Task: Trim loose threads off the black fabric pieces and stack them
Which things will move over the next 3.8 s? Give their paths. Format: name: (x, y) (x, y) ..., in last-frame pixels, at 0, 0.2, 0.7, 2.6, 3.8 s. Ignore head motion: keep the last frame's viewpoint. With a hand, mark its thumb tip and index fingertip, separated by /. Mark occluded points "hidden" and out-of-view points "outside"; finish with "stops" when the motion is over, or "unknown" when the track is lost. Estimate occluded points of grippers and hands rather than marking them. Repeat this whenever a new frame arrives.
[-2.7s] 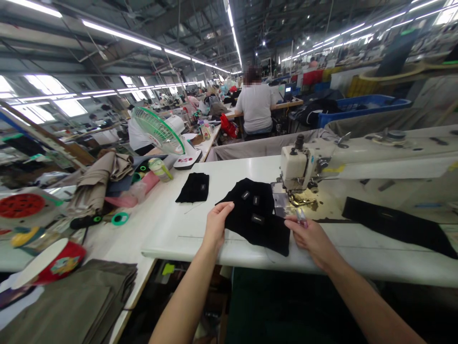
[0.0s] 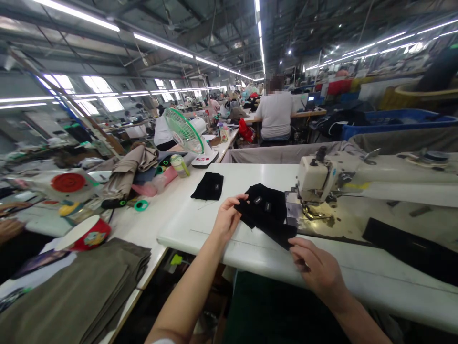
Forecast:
black fabric piece with label: (266, 223) (265, 221) (265, 229) (262, 231) (209, 184)
metal thread snips: (301, 264) (302, 260) (306, 236) (300, 224) (302, 232)
left hand: (243, 204)/(237, 205) (243, 204)/(238, 204) (248, 201)/(247, 197) (261, 225)/(255, 206) (234, 185)/(234, 183)
right hand: (300, 253)/(289, 251) (298, 252)/(285, 244) (288, 239)/(289, 234) (286, 225)/(282, 216) (289, 230)/(286, 226)

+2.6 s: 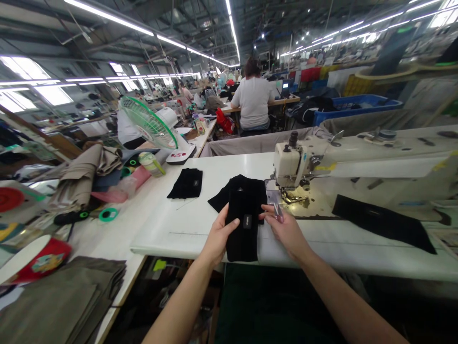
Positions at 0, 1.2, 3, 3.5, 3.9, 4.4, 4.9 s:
black fabric piece with label: (243, 225) (185, 183) (189, 183) stops
black fabric piece with label: (258, 193) (258, 193) (253, 255) (263, 225) (261, 225) (258, 230) (267, 229)
metal thread snips: (278, 212) (281, 219) (288, 221) (303, 209) (302, 210) (307, 223) (311, 223)
left hand: (241, 219)/(234, 200) (212, 181)/(212, 179) (260, 236)/(270, 227) (245, 232)/(247, 220) (240, 224)/(239, 215) (239, 215)/(238, 216) (245, 214)/(242, 218)
right hand: (265, 215)/(261, 206) (268, 219)/(266, 215) (284, 215)/(272, 220) (285, 210)/(286, 207) (284, 211)/(284, 205) (290, 221)/(291, 224) (299, 217)/(299, 222)

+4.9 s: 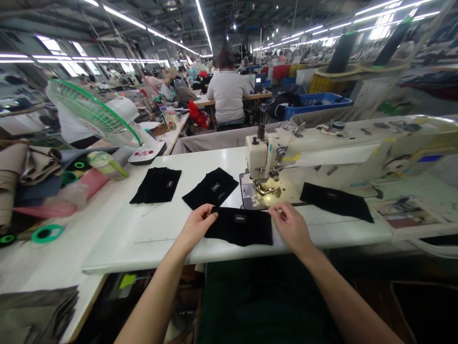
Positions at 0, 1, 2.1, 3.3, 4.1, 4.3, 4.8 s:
black fabric piece with label: (240, 226) (253, 230) (251, 237) stops
metal thread snips: (281, 213) hidden (265, 214) (263, 212) (263, 213) (263, 212) (267, 210)
left hand: (219, 213)/(216, 217) (255, 216)/(256, 215) (261, 217)/(262, 217) (260, 220)/(263, 217) stops
right hand: (271, 209)/(271, 214) (279, 207)/(275, 203) (267, 216)/(262, 209) (267, 218)/(262, 206) (268, 216)/(264, 206) (267, 217)/(263, 206) (270, 214)/(266, 205)

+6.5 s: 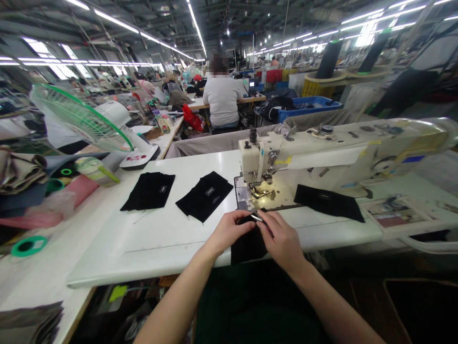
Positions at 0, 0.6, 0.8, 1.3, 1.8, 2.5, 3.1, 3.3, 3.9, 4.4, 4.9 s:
black fabric piece with label: (249, 240) (252, 237) (251, 237) (252, 236) (253, 235) (253, 235) (255, 234) (256, 233) stops

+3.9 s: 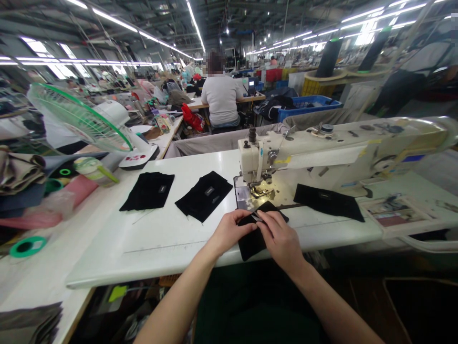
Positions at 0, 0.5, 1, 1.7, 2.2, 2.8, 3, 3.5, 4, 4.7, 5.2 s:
black fabric piece with label: (255, 233) (257, 230) (256, 230) (258, 228) (258, 228) stops

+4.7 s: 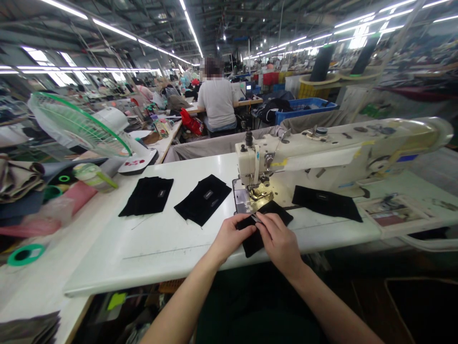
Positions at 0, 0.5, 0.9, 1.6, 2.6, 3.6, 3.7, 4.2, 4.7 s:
left hand: (257, 228)/(257, 218) (255, 227)/(256, 219) (256, 227)/(258, 218) (255, 225)/(256, 219) (256, 225)/(256, 219) (259, 229)/(258, 221) (258, 227)/(257, 219) (258, 226)/(258, 219) (252, 220)/(255, 218)

